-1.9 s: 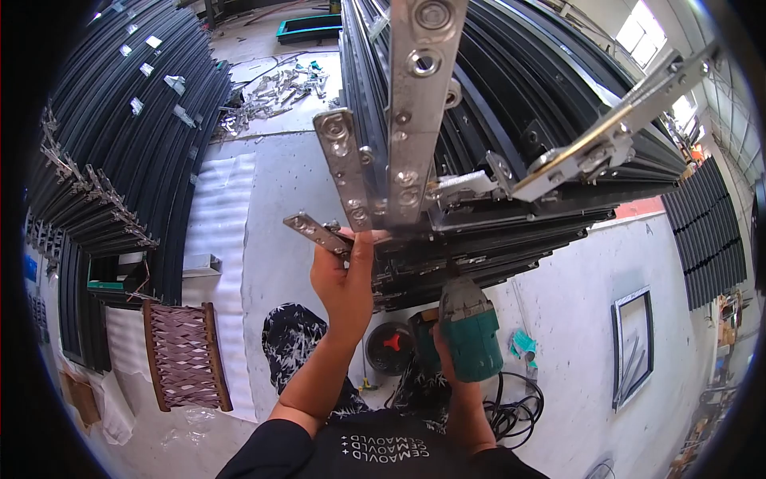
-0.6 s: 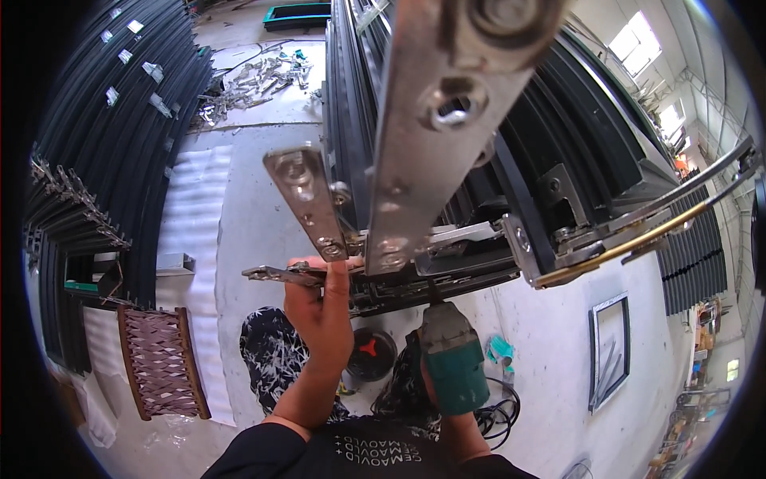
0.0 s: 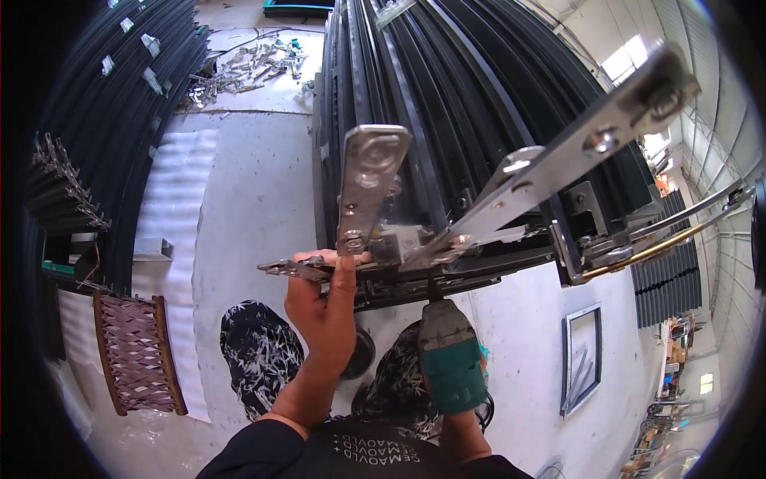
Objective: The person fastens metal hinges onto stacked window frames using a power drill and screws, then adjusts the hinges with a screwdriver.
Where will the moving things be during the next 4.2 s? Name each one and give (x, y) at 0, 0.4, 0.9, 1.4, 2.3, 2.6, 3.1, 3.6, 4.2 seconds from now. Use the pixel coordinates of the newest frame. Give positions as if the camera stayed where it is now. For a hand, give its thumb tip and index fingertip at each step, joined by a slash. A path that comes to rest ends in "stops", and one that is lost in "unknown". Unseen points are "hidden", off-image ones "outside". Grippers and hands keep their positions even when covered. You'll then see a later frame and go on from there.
teal cordless power drill: (451, 359) (453, 356) (429, 352) (429, 350) (340, 366) (354, 362) (395, 370) (428, 371) (420, 358)
left hand: (342, 260)/(337, 261) (344, 256)/(340, 261) (342, 250)/(343, 256) (336, 245)/(332, 241) (324, 266)/(307, 240) (252, 273)/(251, 250) (334, 340)/(329, 341) (338, 366)/(342, 360) (352, 345)/(356, 346)
right hand: (435, 346)/(437, 330) (430, 347)/(435, 334) (420, 343)/(422, 333) (397, 352)/(395, 343) (338, 373)/(338, 358) (346, 370)/(346, 353) (383, 360)/(386, 344) (410, 364)/(417, 358) (401, 356)/(409, 348)

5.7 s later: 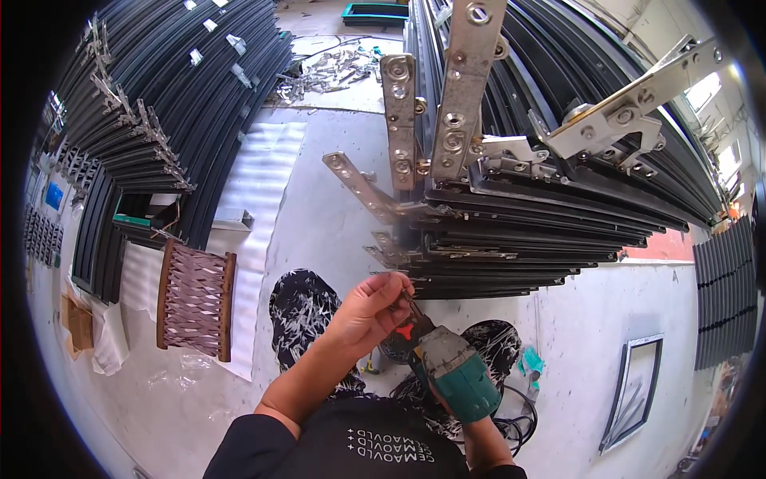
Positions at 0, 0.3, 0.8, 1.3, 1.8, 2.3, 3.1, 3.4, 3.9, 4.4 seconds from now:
teal cordless power drill: (456, 374) (456, 371) (503, 333) (503, 320) (496, 337) (483, 341) (468, 344) (455, 333) (456, 328) (458, 328)
left hand: (393, 278)/(402, 283) (398, 273)/(409, 281) (297, 278)/(301, 277) (268, 143)/(327, 169) (442, 161)/(432, 158) (386, 66)/(431, 131) (408, 67)/(428, 134) (398, 79)/(415, 137) (376, 82)/(427, 77) (378, 68)/(421, 91)
right hand: (435, 371)/(434, 359) (428, 369)/(426, 350) (458, 330)/(473, 304) (469, 316)/(484, 297) (458, 322)/(477, 297) (442, 326)/(462, 299) (447, 325)/(466, 309) (448, 326)/(469, 305) (448, 327)/(473, 301) (456, 324)/(481, 299)

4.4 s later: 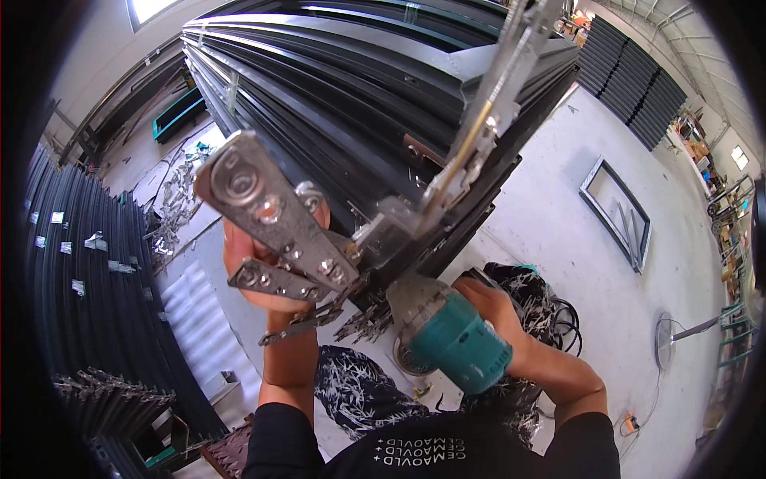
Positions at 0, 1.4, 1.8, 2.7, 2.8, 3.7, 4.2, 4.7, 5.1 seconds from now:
teal cordless power drill: (449, 335) (486, 325) (480, 314) (425, 324) (424, 320) (408, 347) (479, 405) (521, 426) (525, 400)
wooden folding stool with woven seat: (229, 454) (260, 473) outside outside outside hidden hidden hidden hidden
left hand: (220, 225)/(266, 209) (304, 464)/(289, 471) outside (425, 477)/outside (426, 477)/outside (394, 440)/(402, 448) (304, 432)/(301, 422) (410, 408)/(418, 396) (437, 371)/(441, 357)
right hand: (445, 334)/(446, 302) (462, 350)/(459, 347) (459, 334)/(458, 333) (418, 342)/(408, 337) (412, 341)/(399, 336) (391, 350)/(382, 350) (473, 385)/(456, 390) (497, 439)/(489, 424) (515, 395)/(498, 390)

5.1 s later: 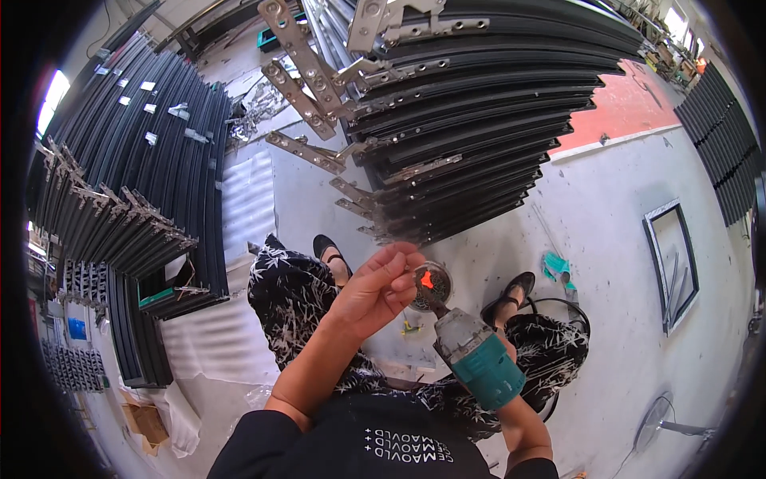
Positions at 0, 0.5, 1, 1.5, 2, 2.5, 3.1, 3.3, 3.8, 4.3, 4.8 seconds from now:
teal cordless power drill: (478, 357) (462, 343) (458, 343) (495, 233) (485, 196) (485, 191) (469, 194) (470, 195) (463, 184) (457, 176) (456, 171)
left hand: (397, 256)/(408, 247) (382, 250)/(391, 245) (376, 250)/(390, 243) (248, 166)/(265, 161) (309, 125)/(315, 106) (340, 135)/(333, 121) unknown
right hand: (470, 344)/(458, 331) (443, 342)/(438, 325) (433, 339)/(434, 321) (462, 254)/(458, 231) (452, 218)/(455, 202) (452, 212)/(458, 195) (448, 204)/(456, 184) (444, 205)/(454, 182) (444, 196)/(456, 173) (437, 191)/(445, 175) (431, 187)/(440, 170)

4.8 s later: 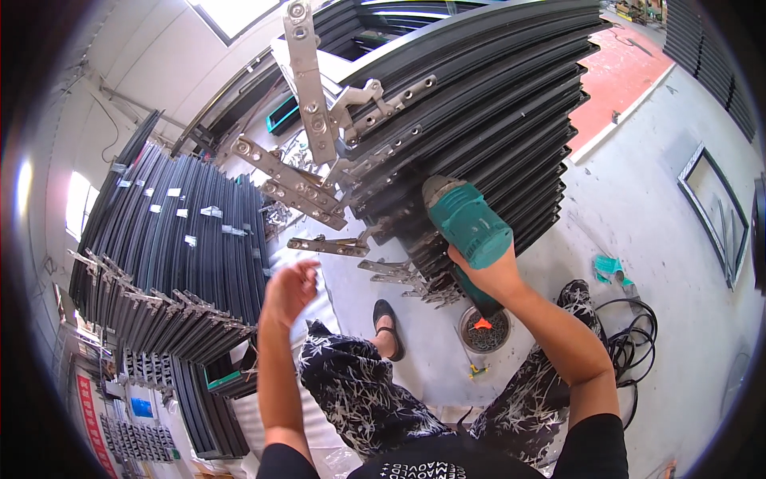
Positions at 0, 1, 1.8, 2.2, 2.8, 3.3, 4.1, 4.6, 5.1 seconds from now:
teal cordless power drill: (468, 224) (517, 311) (498, 315) (504, 293) (493, 316) (496, 309) (493, 321) (495, 323) (514, 319)
left hand: (299, 270)/(315, 266) (394, 244)/(406, 237) (393, 243)/(395, 234) (395, 242)/(392, 232) (368, 260)/(373, 257) (376, 265)/(380, 263) (376, 255)/(386, 256) (378, 250)/(386, 254) (376, 248)/(387, 250)
right hand: (449, 246)/(453, 227) (483, 316)/(478, 299) (480, 334)/(479, 303) (475, 304)/(468, 288) (465, 327)/(465, 309) (475, 336)/(464, 313) (472, 325)/(466, 305) (473, 336)/(468, 315) (481, 330)/(476, 306)

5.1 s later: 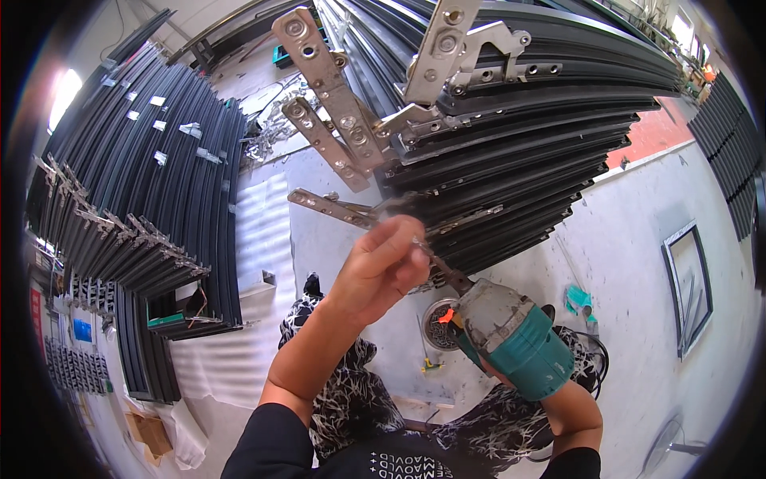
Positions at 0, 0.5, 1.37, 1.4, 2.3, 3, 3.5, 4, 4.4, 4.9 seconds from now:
teal cordless power drill: (515, 339) (516, 338) (516, 345) (516, 346) (508, 331) (558, 276) (605, 342) (618, 354) (608, 358) (560, 364)
left hand: (402, 229)/(413, 235) (419, 354)/(422, 337) (404, 248)/(414, 230) (402, 247)/(412, 232) (410, 236)/(435, 224) (298, 255)/(275, 219) (440, 317)/(438, 317) (445, 342)/(442, 342) (444, 316)/(445, 316) (438, 320)/(451, 311)
right hand: (478, 342)/(477, 315) (480, 347)/(472, 316) (480, 352)/(474, 328) (478, 352)/(473, 328) (479, 332)/(478, 304) (512, 293)/(517, 270) (574, 348)/(582, 328) (589, 355)/(599, 337) (583, 368)/(592, 347) (529, 382)/(535, 359)

